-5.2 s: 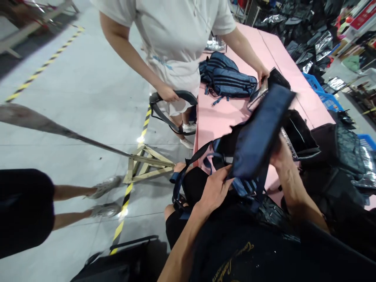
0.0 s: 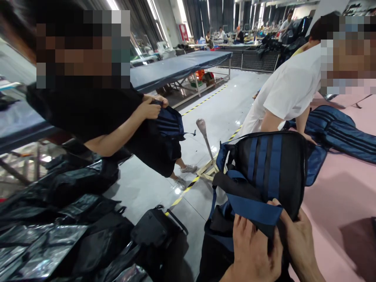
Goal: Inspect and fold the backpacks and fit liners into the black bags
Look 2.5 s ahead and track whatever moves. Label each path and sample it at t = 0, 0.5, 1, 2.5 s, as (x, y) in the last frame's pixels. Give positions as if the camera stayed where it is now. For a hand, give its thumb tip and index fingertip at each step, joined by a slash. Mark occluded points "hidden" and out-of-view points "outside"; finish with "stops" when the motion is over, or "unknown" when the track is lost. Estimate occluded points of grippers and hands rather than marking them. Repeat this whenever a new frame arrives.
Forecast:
navy and black striped backpack: (264, 184) (263, 221) (268, 229) (255, 233)
left hand: (270, 229)/(271, 207) outside (174, 195)/(172, 198) (231, 229)/(227, 219)

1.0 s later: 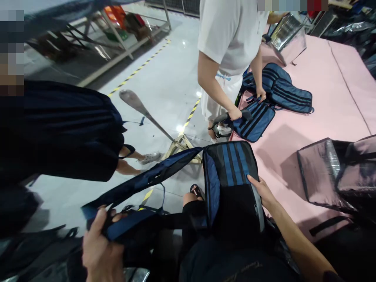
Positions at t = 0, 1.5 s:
navy and black striped backpack: (229, 192) (220, 199)
left hand: (111, 206)/(108, 210) (198, 206)/(195, 196)
right hand: (247, 175)/(245, 175) (229, 177)/(229, 173)

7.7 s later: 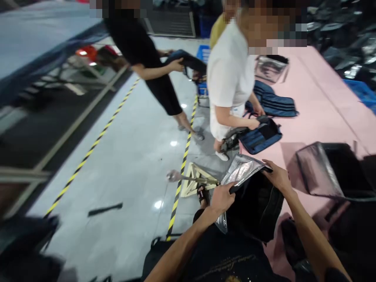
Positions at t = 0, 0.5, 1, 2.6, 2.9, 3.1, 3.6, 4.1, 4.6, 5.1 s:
black bag with silver foil liner: (250, 196) (201, 218) (184, 205) (179, 183) (173, 179) (172, 183) (189, 204) (182, 192) (175, 180) (177, 182)
left hand: (229, 194)/(235, 182) (188, 226)/(155, 207) (157, 215)/(158, 193) (159, 163)/(162, 166) unknown
right hand: (261, 169)/(262, 160) (182, 214)/(196, 197) (164, 205)/(185, 191) unknown

